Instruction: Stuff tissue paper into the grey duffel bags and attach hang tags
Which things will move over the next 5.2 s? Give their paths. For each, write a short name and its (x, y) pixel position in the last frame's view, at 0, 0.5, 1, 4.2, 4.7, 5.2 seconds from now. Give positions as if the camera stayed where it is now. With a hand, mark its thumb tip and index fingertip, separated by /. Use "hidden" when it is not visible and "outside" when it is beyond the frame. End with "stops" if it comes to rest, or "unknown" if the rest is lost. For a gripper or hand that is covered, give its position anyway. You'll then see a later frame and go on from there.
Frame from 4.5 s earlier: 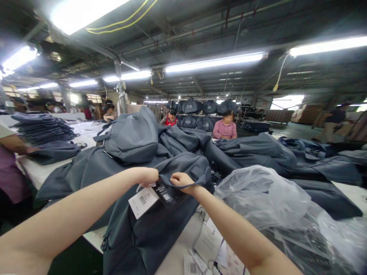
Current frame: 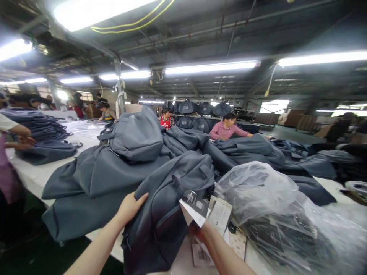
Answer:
grey duffel bag: (167, 210) (155, 156) (143, 106) (111, 125) stops
black and white hang tags: (195, 207) (165, 158) (115, 79) hidden hidden hidden
grey duffel bag: (249, 150) (249, 150) (249, 150) (251, 150) (252, 134) (178, 192)

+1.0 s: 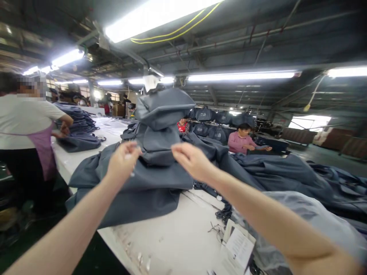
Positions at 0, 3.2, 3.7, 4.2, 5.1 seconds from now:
grey duffel bag: (165, 109) (133, 124) stops
grey duffel bag: (275, 173) (283, 174) (292, 156) (204, 216) outside
right hand: (174, 150)/(171, 146) (268, 183)/(271, 182) (329, 127)/(332, 129) (282, 135)/(279, 142) (213, 192)/(208, 177)

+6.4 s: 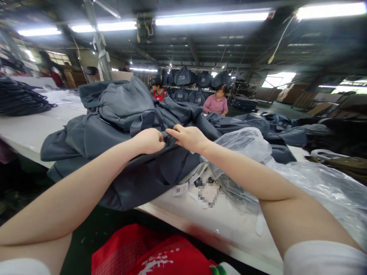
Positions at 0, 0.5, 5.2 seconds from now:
grey duffel bag: (150, 168) (147, 165) (143, 178)
left hand: (164, 138)/(158, 146) (94, 190)/(91, 195) (106, 191)/(110, 188)
right hand: (176, 142)/(168, 131) (178, 138)/(168, 134) (97, 191)/(111, 188)

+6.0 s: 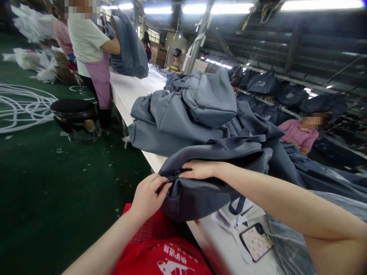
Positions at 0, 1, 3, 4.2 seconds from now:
grey duffel bag: (209, 182) (212, 182) (210, 184) (221, 192)
grey shoulder strap with buckle: (173, 177) (181, 179) hidden hidden
left hand: (169, 184)/(168, 183) (159, 194)/(156, 199) (176, 179)/(181, 175) (291, 159)/(277, 154)
right hand: (181, 177)/(180, 176) (180, 184)/(181, 187) unknown

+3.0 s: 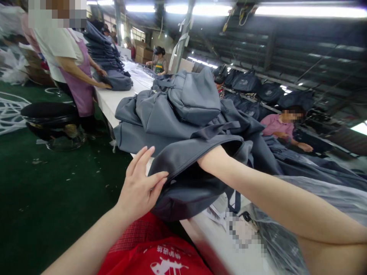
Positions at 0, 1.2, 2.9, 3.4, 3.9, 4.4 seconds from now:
grey duffel bag: (195, 180) (211, 187) (192, 170) (211, 162) (222, 168) (222, 168)
black and white hang tags: hidden hidden (237, 203) (237, 203) (241, 206) (295, 225)
left hand: (161, 178)/(167, 174) (265, 149)/(254, 146) unknown

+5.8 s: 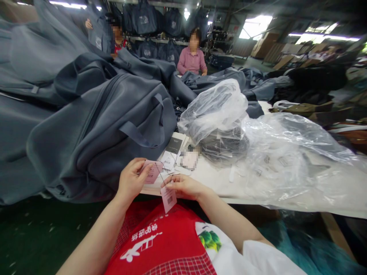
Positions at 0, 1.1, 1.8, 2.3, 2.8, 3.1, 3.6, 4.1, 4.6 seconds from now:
grey duffel bag: (103, 139) (103, 139) (103, 139) (103, 139) (105, 148) (97, 152) (118, 148) stops
black and white hang tags: (162, 186) (167, 174) (161, 179) (131, 197) (8, 202) (38, 124) (51, 136) (100, 138) (106, 138)
left hand: (150, 165)/(151, 167) (166, 177)/(169, 173) (160, 172)/(156, 165) (146, 177)/(145, 178) (76, 138)/(81, 155) (96, 93)/(95, 107) (113, 134)/(115, 118) (99, 109)/(110, 108) (98, 110)/(107, 108)
right hand: (167, 186)/(163, 186) (170, 164)/(163, 160) (167, 170)/(173, 146) (155, 169)/(152, 149) (139, 123)/(137, 125) (110, 97)/(103, 92) (128, 116)/(126, 119) (134, 133)/(134, 135) (119, 171)/(105, 141)

